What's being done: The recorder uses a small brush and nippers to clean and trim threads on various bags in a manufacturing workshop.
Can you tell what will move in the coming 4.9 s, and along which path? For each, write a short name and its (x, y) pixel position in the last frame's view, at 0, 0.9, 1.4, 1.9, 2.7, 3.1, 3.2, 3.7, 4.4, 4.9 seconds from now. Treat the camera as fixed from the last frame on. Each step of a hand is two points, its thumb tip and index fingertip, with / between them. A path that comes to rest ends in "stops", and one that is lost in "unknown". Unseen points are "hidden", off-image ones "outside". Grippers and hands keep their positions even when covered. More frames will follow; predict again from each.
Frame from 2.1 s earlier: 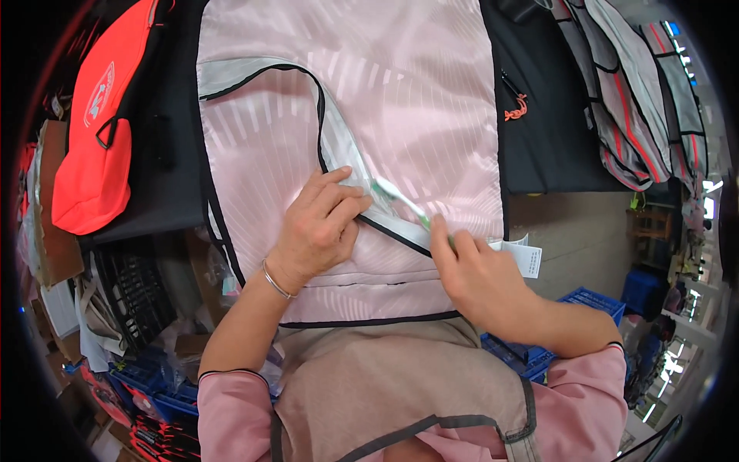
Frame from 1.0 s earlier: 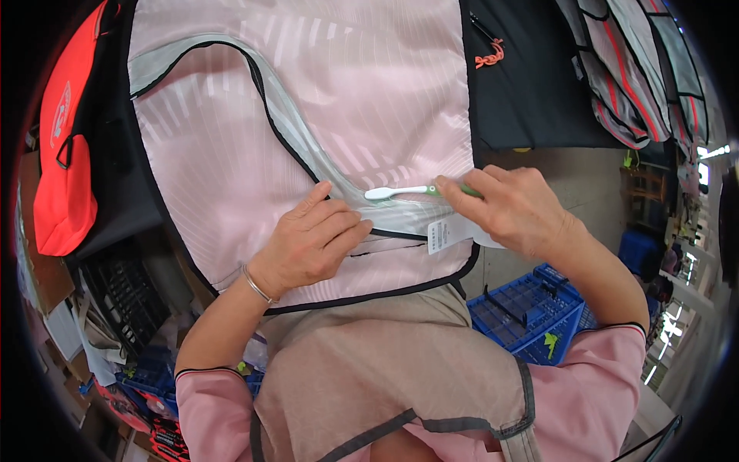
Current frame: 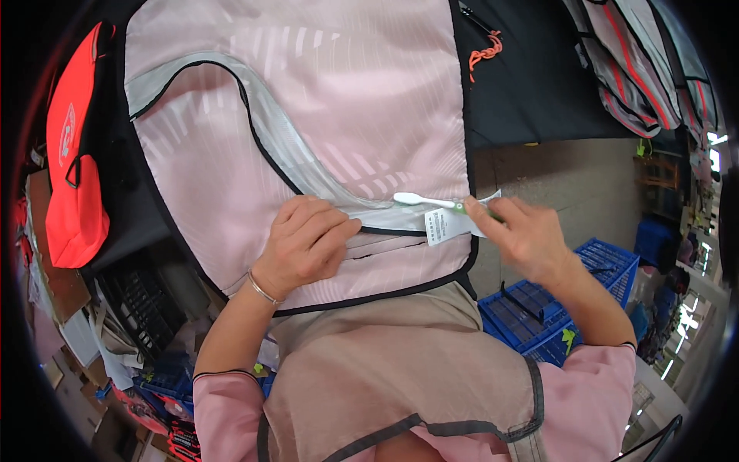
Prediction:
white and green toothbrush: (445, 204) (349, 145) (351, 152) (409, 201) (538, 170) (351, 8) (356, 9) outside outside hidden
pink and white inside-out bag with black trim: (306, 144) (305, 133) (302, 131) (305, 140) (305, 149) (309, 146) (304, 148) (300, 135) (298, 157) (191, 91)
left hand: (332, 233)/(352, 223) (344, 224)/(356, 217) (346, 226)/(353, 219) (341, 228)/(364, 216) (328, 231)/(347, 218) (309, 212)/(313, 189) (305, 212)/(308, 192) (168, 165)/(134, 150) (175, 177)/(181, 164) (40, 188)/(47, 165)
right hand: (492, 229)/(467, 200) (400, 213)/(383, 166) (402, 217)/(384, 168) (466, 234)/(435, 200) (578, 193)/(563, 168) (376, 80)/(397, 24) (358, 74)/(381, 17) (413, 29)/(438, 16) (408, 5)/(427, 16) outside

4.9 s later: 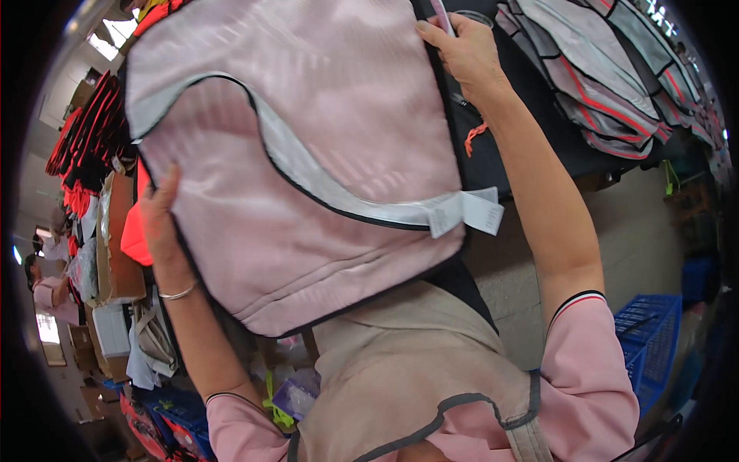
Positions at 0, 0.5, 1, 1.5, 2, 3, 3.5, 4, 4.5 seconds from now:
white and green toothbrush: (440, 12) (467, 87) (504, 77) (401, 71) (348, 133) (327, 146) (339, 152) (355, 202) (343, 186)
pink and white inside-out bag with black trim: (300, 150) (336, 81) (335, 126) (356, 187) (373, 212) (375, 204) (380, 206) (377, 210) (370, 206)
left hand: (168, 169)/(171, 162) (215, 156)/(223, 130) (293, 160)/(288, 132) (355, 186)/(349, 183) (296, 142)/(295, 121) (306, 139)/(302, 119) (313, 152)/(303, 119) (300, 151)/(296, 121) (309, 217)/(322, 205)
right hand: (418, 28)/(427, 34) (463, 107)/(476, 100) (494, 97)/(508, 91) (417, 95)/(412, 88) (370, 158)/(358, 133) (347, 188)/(345, 155) (368, 190)/(355, 162) (394, 224)/(366, 195) (396, 216)/(360, 189)

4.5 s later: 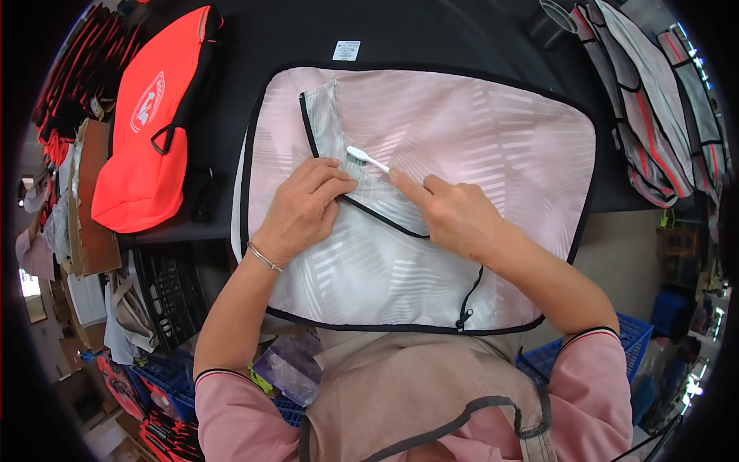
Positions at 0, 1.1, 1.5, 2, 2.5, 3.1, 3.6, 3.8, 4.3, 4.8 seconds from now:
white and green toothbrush: (379, 165) (406, 191) (424, 201) (481, 245) (466, 234) (454, 235) (441, 124) (531, 41) (563, 25) (571, 37)
pink and white inside-out bag with black trim: (410, 196) (422, 199) (423, 202) (425, 205) (419, 204) (419, 201) (400, 130) (414, 121) (417, 134) (411, 146)
left hand: (329, 197)/(350, 185) (325, 198)/(348, 187) (323, 198)/(345, 187) (434, 286)/(450, 258) (428, 276)/(433, 264) (429, 134)/(434, 80) (382, 48)/(373, 12) (403, 60)/(394, 22) (449, 283)/(450, 209) (398, 288)/(456, 226)
right hand: (438, 213)/(402, 174) (470, 232)/(431, 198) (482, 243)/(448, 209) (517, 283)/(494, 251) (507, 274)/(485, 246) (498, 258)/(472, 234) (491, 160)/(464, 133) (561, 82)/(546, 54) (578, 42)/(571, 38) (580, 48)/(575, 45)

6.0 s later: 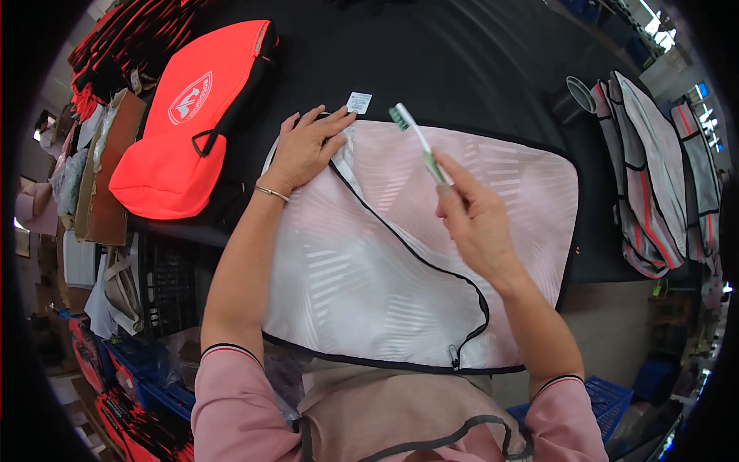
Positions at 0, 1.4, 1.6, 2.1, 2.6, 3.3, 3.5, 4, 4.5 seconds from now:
white and green toothbrush: (424, 146) (406, 223) (448, 257) (470, 267) (484, 321) (480, 336) (481, 335) (471, 369) (478, 338)
pink and white inside-out bag with black trim: (421, 245) (415, 244) (414, 247) (426, 251) (425, 252) (443, 261) (442, 266) (433, 265) (447, 258)
left hand: (341, 139)/(350, 118) (344, 258)/(363, 249) (341, 261)/(357, 254) (333, 257)/(353, 250) (328, 253)/(350, 247) (496, 261)/(537, 230) (492, 258)/(533, 226) (489, 258)/(530, 223) (497, 248)/(534, 220)
right hand: (444, 187)/(438, 152) (460, 260)/(425, 230) (495, 282)/(459, 256) (516, 300)/(489, 272) (510, 361)/(499, 328) (486, 386)/(492, 347) (482, 391)/(492, 351) (473, 410)/(483, 373) (475, 393)/(484, 356)

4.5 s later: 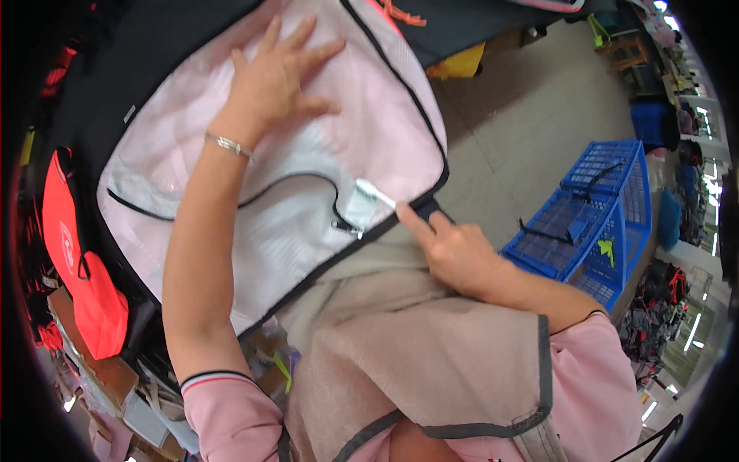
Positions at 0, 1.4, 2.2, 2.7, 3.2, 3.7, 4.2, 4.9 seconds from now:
white and green toothbrush: (386, 200) hidden hidden outside stops
pink and white inside-out bag with black trim: (277, 162) (208, 235) (136, 300) (190, 115) (226, 87) (220, 168) (125, 144) (149, 111)
left hand: (318, 106)/(330, 49) (196, 309)/(199, 280) (189, 302)/(192, 278) (313, 264)/(316, 260) (248, 270)/(209, 260) (231, 344)/(221, 330) (130, 231)/(109, 194) (89, 257)/(71, 271)
right hand: (436, 254)/(406, 213) (154, 167)/(125, 156) unknown

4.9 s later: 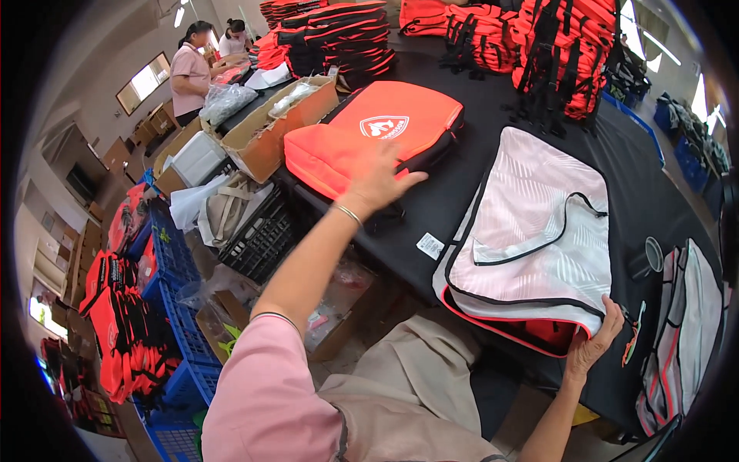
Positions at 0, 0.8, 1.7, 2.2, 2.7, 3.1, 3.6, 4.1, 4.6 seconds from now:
pink and white inside-out bag with black trim: (533, 237) (531, 235) (509, 273) (520, 262) (516, 269) (526, 267) (520, 265) (532, 266) (537, 240)
left hand: (421, 176)/(404, 145) (516, 304)/(546, 244) (484, 330)/(473, 330) (498, 341)/(516, 314) (482, 363)/(485, 351) (485, 348)/(489, 339) (443, 303)/(452, 293) (432, 295)/(458, 273) (502, 214)/(483, 170)
right hand: (582, 312)/(608, 295) (571, 294)/(608, 276) (498, 352)/(492, 348) (530, 276)/(526, 293) (507, 288)/(513, 283) (511, 279)/(515, 271) (561, 279)/(562, 273) (514, 320)/(537, 312) (568, 276)/(577, 246)

